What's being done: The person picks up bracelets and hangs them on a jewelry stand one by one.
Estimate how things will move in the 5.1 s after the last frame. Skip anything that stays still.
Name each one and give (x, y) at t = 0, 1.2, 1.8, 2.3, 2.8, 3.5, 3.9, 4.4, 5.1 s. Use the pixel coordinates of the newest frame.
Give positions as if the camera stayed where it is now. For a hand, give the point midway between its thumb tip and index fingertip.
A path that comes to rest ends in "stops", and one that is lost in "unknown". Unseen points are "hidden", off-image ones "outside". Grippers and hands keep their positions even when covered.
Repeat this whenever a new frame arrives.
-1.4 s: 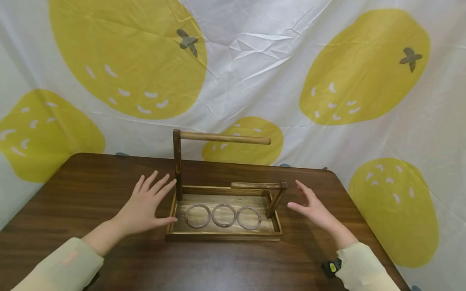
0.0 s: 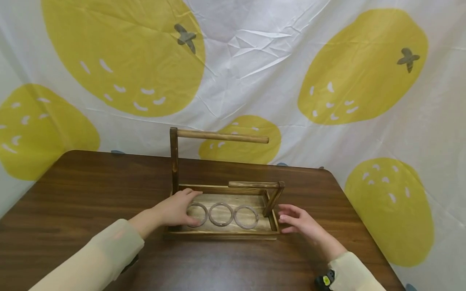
translucent pale purple bangle: (197, 214) (197, 214) (196, 207) (198, 200) (201, 195) (204, 188) (207, 186) (211, 185) (215, 184)
left hand: (206, 203) (206, 209) (207, 203) (207, 197) (211, 193) (214, 185) (216, 184) (220, 181) (223, 180)
right hand: (279, 207) (273, 213) stops

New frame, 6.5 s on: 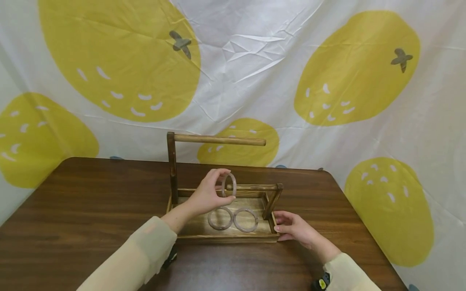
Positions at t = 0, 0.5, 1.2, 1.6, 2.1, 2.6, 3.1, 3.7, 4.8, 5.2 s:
translucent pale purple bangle: (229, 186) (232, 187) (234, 189) (236, 188) (238, 190) (241, 190) (244, 190) (251, 191) (262, 192) (262, 192)
left hand: (236, 183) (238, 183) (240, 184) (242, 184) (244, 185) (246, 185) (249, 184) (254, 185) (264, 186) (264, 186)

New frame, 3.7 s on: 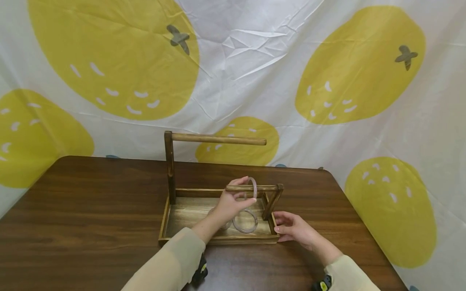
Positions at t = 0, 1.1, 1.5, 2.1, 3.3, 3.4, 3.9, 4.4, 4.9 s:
translucent pale purple bangle: (250, 191) (262, 192) stops
left hand: (254, 185) (264, 186) (264, 186) (251, 184) (230, 207) (230, 208) (232, 211) stops

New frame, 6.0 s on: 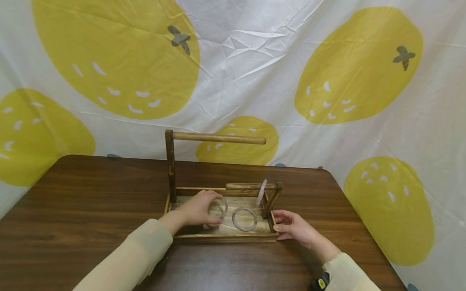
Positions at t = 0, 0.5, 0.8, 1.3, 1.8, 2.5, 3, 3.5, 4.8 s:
translucent pale purple bangle: (218, 209) (214, 202) (212, 200) (211, 196) (210, 192) (210, 188) (213, 186) (217, 186) (231, 187)
left hand: (226, 205) (224, 200) (222, 197) (220, 192) (219, 188) (220, 184) (223, 183) (226, 182) (238, 183)

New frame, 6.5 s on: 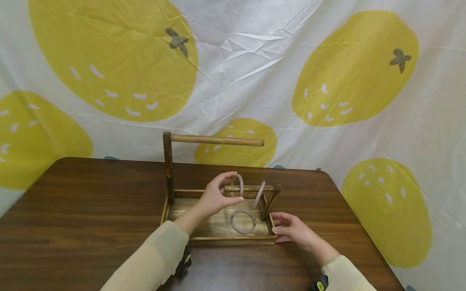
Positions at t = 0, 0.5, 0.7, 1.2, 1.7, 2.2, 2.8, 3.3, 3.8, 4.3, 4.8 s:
translucent pale purple bangle: (237, 188) (242, 187) (243, 187) (245, 189) (249, 192) stops
left hand: (243, 183) (247, 184) (248, 183) (249, 184) (252, 186) (253, 186) (242, 183) (237, 187) (240, 199) (247, 207) (250, 211)

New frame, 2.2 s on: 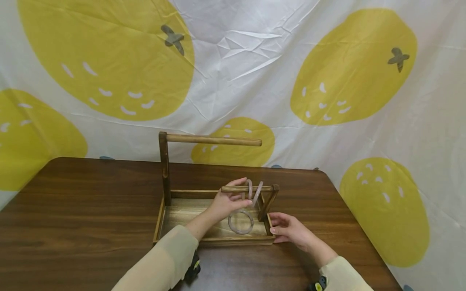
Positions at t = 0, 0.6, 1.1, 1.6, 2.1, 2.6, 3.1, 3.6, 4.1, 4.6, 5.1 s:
translucent pale purple bangle: (240, 222) (240, 222) (240, 222) (240, 222) (240, 222) (240, 222) (242, 222) (242, 222) (238, 220) (231, 217) (225, 211)
left hand: (251, 187) (240, 183) (235, 187) (238, 199) (245, 207) (248, 211) (250, 216) (250, 218) (248, 218) (242, 212) (235, 205)

